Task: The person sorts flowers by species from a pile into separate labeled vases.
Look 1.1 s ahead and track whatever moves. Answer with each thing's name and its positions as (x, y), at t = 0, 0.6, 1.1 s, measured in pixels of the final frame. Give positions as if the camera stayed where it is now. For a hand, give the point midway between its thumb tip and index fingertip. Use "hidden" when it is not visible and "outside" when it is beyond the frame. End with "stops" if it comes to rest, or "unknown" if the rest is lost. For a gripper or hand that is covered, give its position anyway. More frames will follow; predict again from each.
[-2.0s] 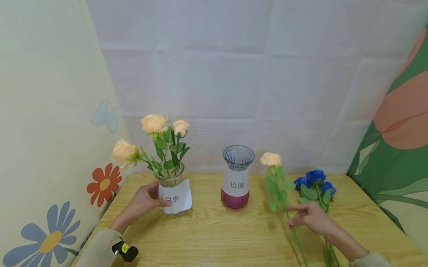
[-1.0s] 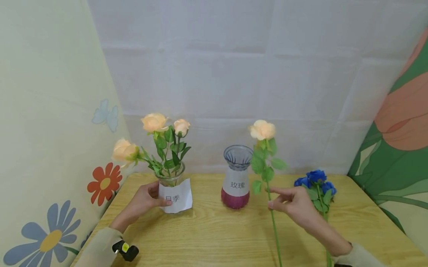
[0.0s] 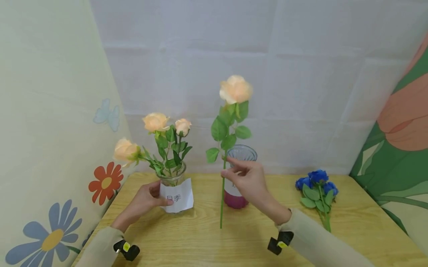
peach rose: (227, 138) (212, 105) (197, 92)
right hand: (216, 165) (195, 129) (179, 119)

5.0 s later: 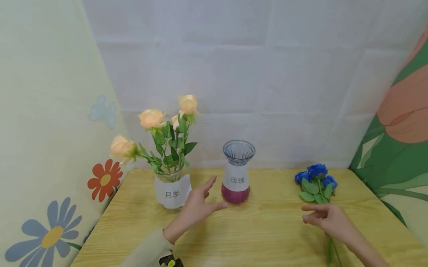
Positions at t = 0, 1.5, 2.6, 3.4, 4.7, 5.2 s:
blue rose: (320, 188) (320, 188) (319, 194) (324, 199) (294, 172) (278, 153)
left hand: (215, 189) (228, 174) stops
right hand: (294, 213) (319, 209) (315, 212) (320, 210) (286, 184) (270, 165)

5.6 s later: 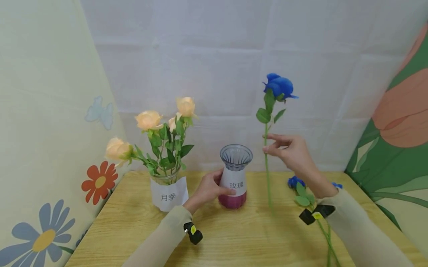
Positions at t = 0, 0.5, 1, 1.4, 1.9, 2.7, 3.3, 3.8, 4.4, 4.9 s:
blue rose: (267, 128) (266, 85) (250, 86) (236, 115) (231, 128) (238, 136) stops
right hand: (257, 143) (252, 103) (237, 103) (226, 128) (222, 146) (267, 181) (293, 216) (310, 220) (313, 221) (310, 222)

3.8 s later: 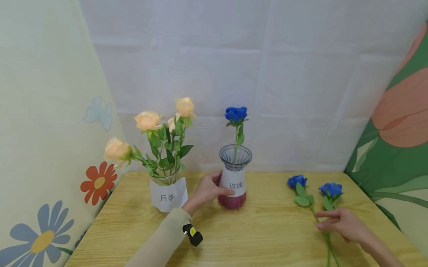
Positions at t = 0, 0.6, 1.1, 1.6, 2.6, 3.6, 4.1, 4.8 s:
blue rose: (310, 205) (310, 205) (310, 205) (312, 207) (307, 206) (292, 183) (281, 168) (271, 139)
right hand: (310, 220) (313, 221) (309, 222) (307, 219) (304, 218) (285, 194) (272, 179) (259, 154)

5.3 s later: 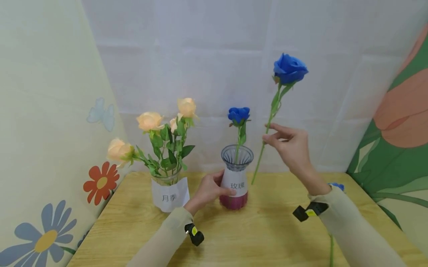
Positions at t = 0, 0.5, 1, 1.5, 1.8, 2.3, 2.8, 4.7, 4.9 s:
blue rose: (272, 115) (267, 94) (243, 114) (231, 127) (226, 146) stops
blue rose: (336, 188) (336, 188) (336, 188) (336, 188) (336, 188) (336, 188) (336, 188) (335, 212) (321, 209)
right hand: (258, 129) (251, 108) (233, 128) (225, 145) (241, 152) (276, 181) (292, 200) (322, 222) (320, 221)

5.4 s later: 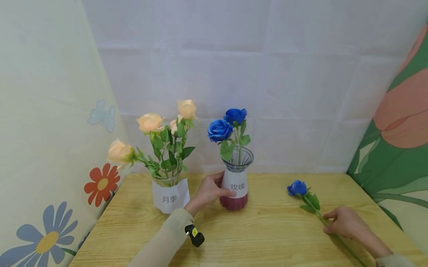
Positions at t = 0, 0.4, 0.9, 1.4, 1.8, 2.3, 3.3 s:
blue rose: (316, 210) (311, 206) (304, 201) (290, 179) (283, 155) (273, 123) (253, 124)

